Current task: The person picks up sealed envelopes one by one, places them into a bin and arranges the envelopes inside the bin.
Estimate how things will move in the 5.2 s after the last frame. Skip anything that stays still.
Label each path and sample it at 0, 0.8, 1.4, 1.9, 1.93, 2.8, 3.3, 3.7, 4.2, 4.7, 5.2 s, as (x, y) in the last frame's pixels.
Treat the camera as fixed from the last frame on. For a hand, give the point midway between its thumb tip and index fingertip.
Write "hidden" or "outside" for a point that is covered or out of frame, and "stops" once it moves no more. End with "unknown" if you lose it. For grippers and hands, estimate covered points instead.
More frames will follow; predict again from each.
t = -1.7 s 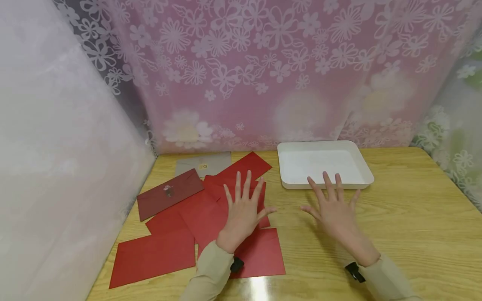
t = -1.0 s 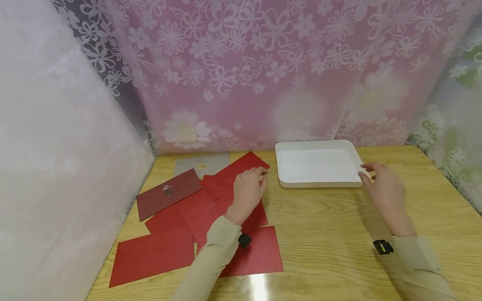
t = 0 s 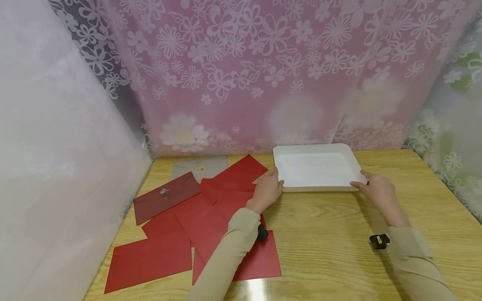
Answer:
white plastic tray: (319, 167) (317, 172) (317, 177) (317, 182) (317, 182) (319, 192) (319, 197) (318, 201) stops
left hand: (284, 174) (283, 180) (282, 186) (282, 192) (282, 193) (281, 204) (280, 209) (278, 213) stops
right hand: (360, 177) (360, 181) (362, 188) (364, 193) (364, 193) (366, 205) (368, 209) (367, 214) (367, 216) (353, 213) (347, 222)

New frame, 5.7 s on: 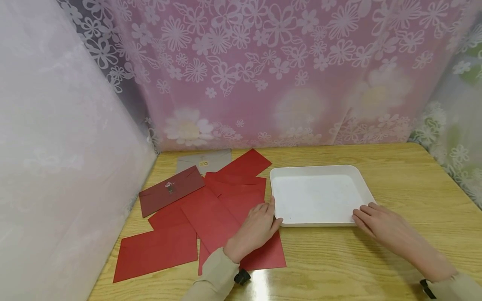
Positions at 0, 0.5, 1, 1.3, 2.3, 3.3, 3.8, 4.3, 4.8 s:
red envelope: (214, 224) (214, 224) (214, 224) (214, 224) (217, 227) (217, 218) (226, 201) (259, 187) (292, 187)
left hand: (282, 208) (281, 208) (260, 201) (241, 201) (216, 195) (201, 178) (201, 170) (228, 171) (263, 171)

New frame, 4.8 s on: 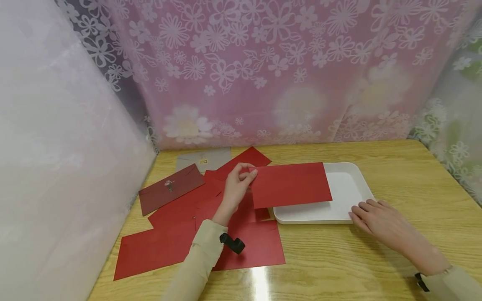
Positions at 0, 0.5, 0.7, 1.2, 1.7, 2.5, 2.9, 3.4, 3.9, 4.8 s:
red envelope: (291, 185) (311, 192) (313, 193) (318, 201) (317, 205) stops
red envelope: (246, 244) (246, 244) (246, 244) (246, 244) (246, 244) (246, 244) (246, 244) (240, 245) (240, 247) (233, 227)
left hand: (262, 169) (287, 175) (290, 180) (294, 189) (292, 180) (252, 189) (244, 214) (239, 235) (237, 237) (236, 212)

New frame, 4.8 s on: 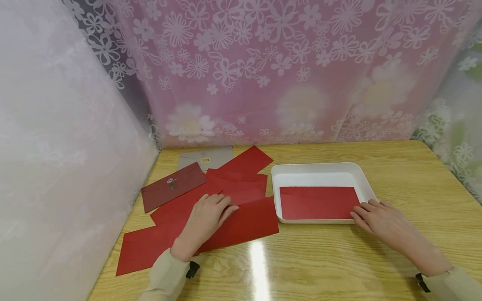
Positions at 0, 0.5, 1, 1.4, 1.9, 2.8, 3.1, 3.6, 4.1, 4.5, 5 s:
red envelope: (235, 225) (242, 205) (273, 183) (308, 170) (319, 189) (319, 204) stops
red envelope: (242, 196) (242, 196) (242, 196) (242, 196) (242, 196) (242, 196) (242, 196) (242, 196) (234, 210) (233, 212) (233, 216)
left hand: (238, 210) (241, 191) (272, 167) (302, 155) (322, 174) (304, 170) (286, 172) (255, 180) (238, 199) (236, 204) (236, 204)

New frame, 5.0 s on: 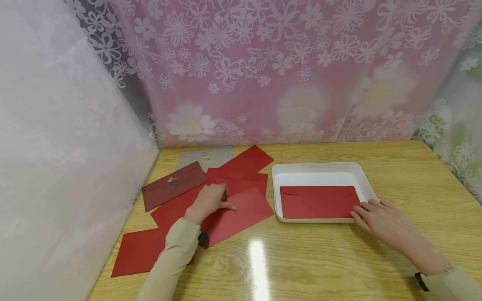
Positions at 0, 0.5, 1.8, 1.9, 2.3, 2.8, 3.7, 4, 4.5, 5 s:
red envelope: (234, 215) (234, 202) (281, 165) (292, 163) (321, 170) (320, 189) (319, 202) stops
left hand: (237, 204) (240, 186) (278, 150) (288, 150) (318, 157) (325, 175) (310, 167) (286, 165) (237, 167) (193, 184)

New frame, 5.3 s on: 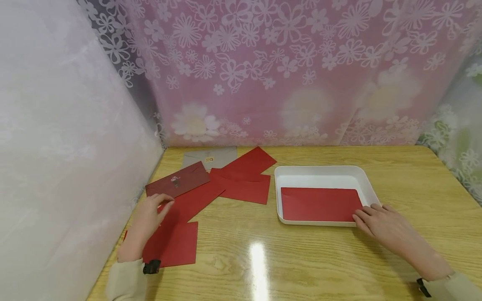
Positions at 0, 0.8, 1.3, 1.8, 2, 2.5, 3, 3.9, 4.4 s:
red envelope: (158, 245) (161, 243) (170, 244) (184, 223) (192, 216) (224, 195) (277, 175) (323, 185) (323, 200)
left hand: (179, 203) (171, 232) (176, 232) (186, 207) (193, 201) (222, 180) (272, 159) (325, 171) (324, 184)

